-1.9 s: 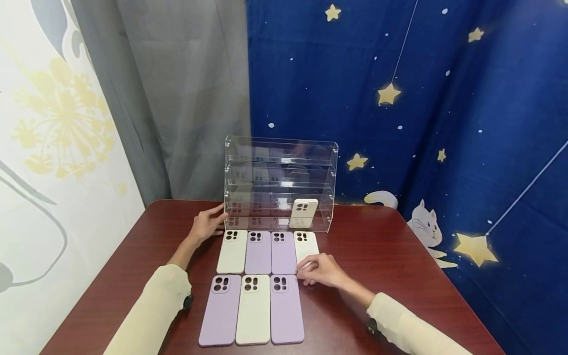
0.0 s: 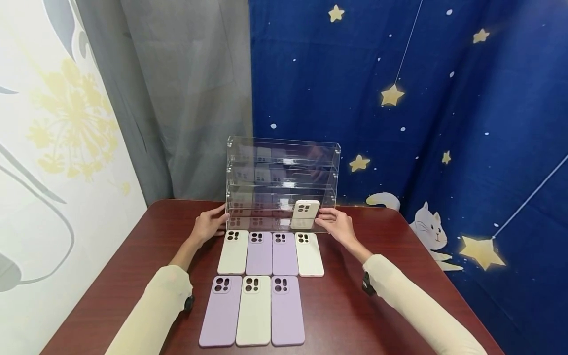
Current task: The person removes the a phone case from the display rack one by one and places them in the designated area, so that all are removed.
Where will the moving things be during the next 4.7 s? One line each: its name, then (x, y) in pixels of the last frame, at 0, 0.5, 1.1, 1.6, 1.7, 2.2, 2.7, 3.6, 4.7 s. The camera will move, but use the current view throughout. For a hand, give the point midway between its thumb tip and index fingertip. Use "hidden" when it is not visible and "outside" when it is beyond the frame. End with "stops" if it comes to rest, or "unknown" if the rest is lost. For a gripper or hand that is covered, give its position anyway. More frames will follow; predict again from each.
cream phone case: (304, 215) (305, 215) (305, 214) (307, 214) (308, 214) (307, 214) (307, 206) (305, 203) (308, 234)
right hand: (313, 216) (311, 210) (311, 208) (313, 210) (314, 211) (313, 210) (313, 203) (314, 196) (316, 218)

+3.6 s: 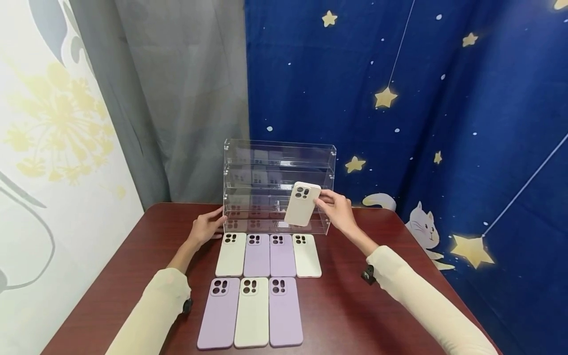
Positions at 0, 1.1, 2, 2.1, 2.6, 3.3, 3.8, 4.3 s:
cream phone case: (302, 204) (305, 234) (312, 256) (312, 257) (312, 268) (313, 289) (314, 301) (315, 304)
right hand: (310, 197) (313, 219) (318, 240) (318, 242) (317, 248) (315, 266) (314, 278) (315, 282)

